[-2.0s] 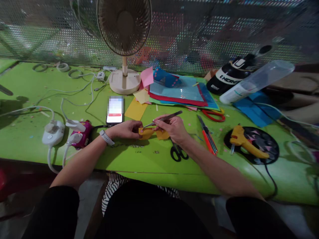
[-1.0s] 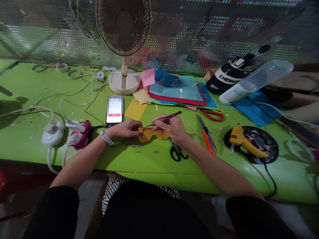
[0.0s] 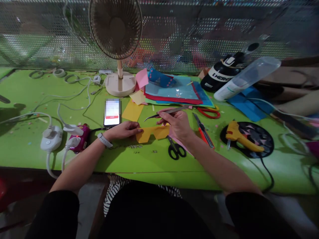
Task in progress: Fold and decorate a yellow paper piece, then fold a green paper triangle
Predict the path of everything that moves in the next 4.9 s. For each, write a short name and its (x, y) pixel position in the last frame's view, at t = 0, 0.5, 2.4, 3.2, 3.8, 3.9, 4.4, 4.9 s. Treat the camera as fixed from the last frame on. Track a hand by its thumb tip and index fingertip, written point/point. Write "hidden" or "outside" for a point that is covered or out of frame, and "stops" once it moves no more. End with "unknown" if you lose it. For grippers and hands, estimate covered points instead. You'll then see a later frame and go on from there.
yellow paper glasses cutout: (152, 132) (150, 128) (150, 125) stops
metal tweezers: (164, 114) (180, 126) (173, 131) stops
yellow hot glue gun: (238, 137) (238, 137) (199, 131) (156, 138) (157, 138) (157, 138) (157, 138) (215, 129)
left hand: (144, 131)/(136, 135) (142, 132)/(134, 130) (139, 135)/(136, 129) stops
right hand: (159, 114)/(158, 113) (173, 127)/(169, 121) (188, 138)/(189, 134) (153, 144)/(157, 142) (153, 144)/(160, 143) (154, 144)/(159, 143) (154, 145)/(158, 143) (210, 134)/(215, 129)

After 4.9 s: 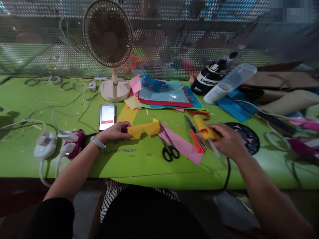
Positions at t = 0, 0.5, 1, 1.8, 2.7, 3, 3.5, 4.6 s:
metal tweezers: (166, 134) (166, 134) (168, 133) (182, 124) (197, 119) (193, 118) (191, 118) (189, 118)
yellow hot glue gun: (205, 131) (227, 137) stops
right hand: (201, 136)/(206, 131) (228, 134)/(233, 134) (171, 141)/(176, 143) (185, 119)/(184, 121) (188, 117)/(185, 118) (184, 115)/(182, 116) (181, 116)/(179, 117) (179, 115)/(177, 117)

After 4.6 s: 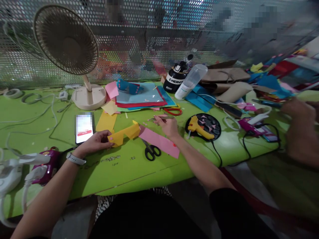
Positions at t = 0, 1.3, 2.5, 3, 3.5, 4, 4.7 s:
metal tweezers: (163, 118) (168, 120) (136, 148) (136, 148) (136, 145) (138, 141) (168, 117)
left hand: (115, 146)/(111, 142) (115, 146)/(112, 142) (116, 151)/(116, 146) (116, 151)/(117, 146) (116, 152)/(116, 146) (116, 151)/(116, 145) (118, 144)/(112, 143)
right hand: (155, 117)/(154, 118) (156, 119)/(155, 119) (126, 152)/(123, 151) (126, 153)/(122, 151) (126, 150)/(124, 149) (128, 146)/(126, 146) (162, 115)/(162, 118)

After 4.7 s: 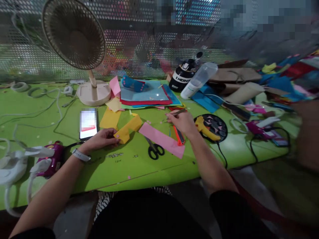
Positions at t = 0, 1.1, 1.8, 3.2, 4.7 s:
metal tweezers: (173, 116) (165, 118) (164, 119) (164, 120) (144, 136)
right hand: (167, 114)/(166, 116) (156, 119)/(155, 120) (156, 119)/(155, 121) (153, 120)/(151, 122) (134, 140)/(134, 142)

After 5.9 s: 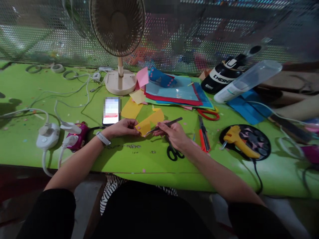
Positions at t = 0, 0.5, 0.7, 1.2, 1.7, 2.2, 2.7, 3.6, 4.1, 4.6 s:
yellow paper glasses cutout: (150, 122) (150, 123) (150, 124) (150, 128) (150, 129) (151, 130) (151, 130) (151, 117) (156, 125) (155, 124)
metal tweezers: (164, 125) (166, 124) (165, 125) (164, 126) (163, 125) (163, 125) (163, 126) (165, 132) (160, 134) (159, 136)
right hand: (157, 125)/(155, 128) (159, 123)/(157, 126) (158, 124)/(157, 127) (156, 125)/(155, 127) (156, 125)/(154, 126) (155, 126)/(153, 128) (155, 126)/(153, 128) (159, 126)/(156, 138) (150, 133)/(152, 144) (149, 134)/(151, 146)

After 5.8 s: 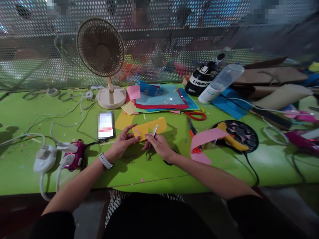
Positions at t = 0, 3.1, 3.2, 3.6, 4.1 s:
yellow hot glue gun: (228, 137) (245, 130) (236, 130) (195, 128) (162, 138)
left hand: (140, 139)/(137, 125) (134, 133)/(132, 125) stops
right hand: (144, 135)/(145, 144) (229, 131)/(243, 135) unknown

